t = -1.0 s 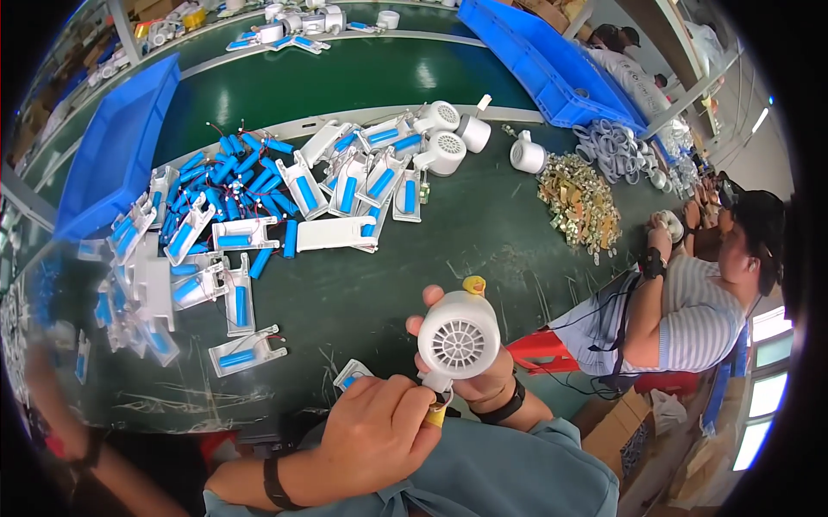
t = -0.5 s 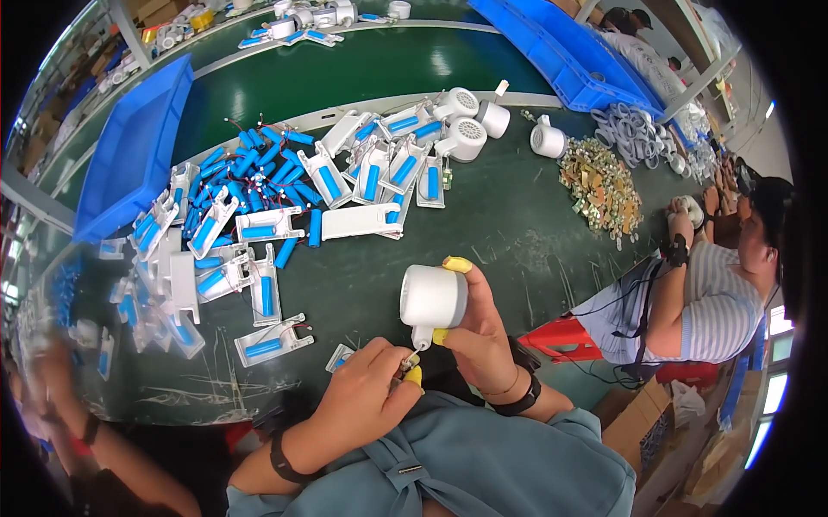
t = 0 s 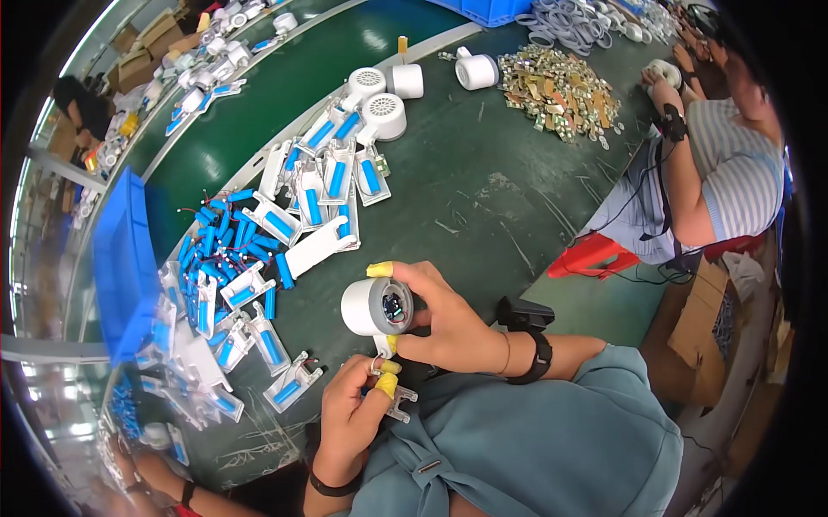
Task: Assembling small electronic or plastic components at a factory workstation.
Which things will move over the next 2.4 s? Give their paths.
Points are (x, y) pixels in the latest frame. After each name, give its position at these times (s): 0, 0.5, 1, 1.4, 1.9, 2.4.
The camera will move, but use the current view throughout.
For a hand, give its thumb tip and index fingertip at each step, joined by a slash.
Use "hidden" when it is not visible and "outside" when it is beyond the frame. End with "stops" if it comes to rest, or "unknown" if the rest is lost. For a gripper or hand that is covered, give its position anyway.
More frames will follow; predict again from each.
white round mini fan head: (378, 308) (374, 310) (372, 311) (368, 314) (133, 294) (134, 294)
white fan handle shell with blue battery: (399, 402) (393, 406) (393, 407) (390, 410) (141, 331) hidden
left hand: (387, 387)/(391, 368) (382, 387)/(388, 370) (381, 388)/(387, 371) (378, 391)/(384, 372) (117, 313)/(133, 316) (134, 302)/(134, 309)
right hand: (403, 338)/(379, 267) (397, 339)/(376, 269) (396, 340)/(372, 272) (394, 343)/(368, 275) (393, 358)/(367, 329) (400, 351)/(383, 333)

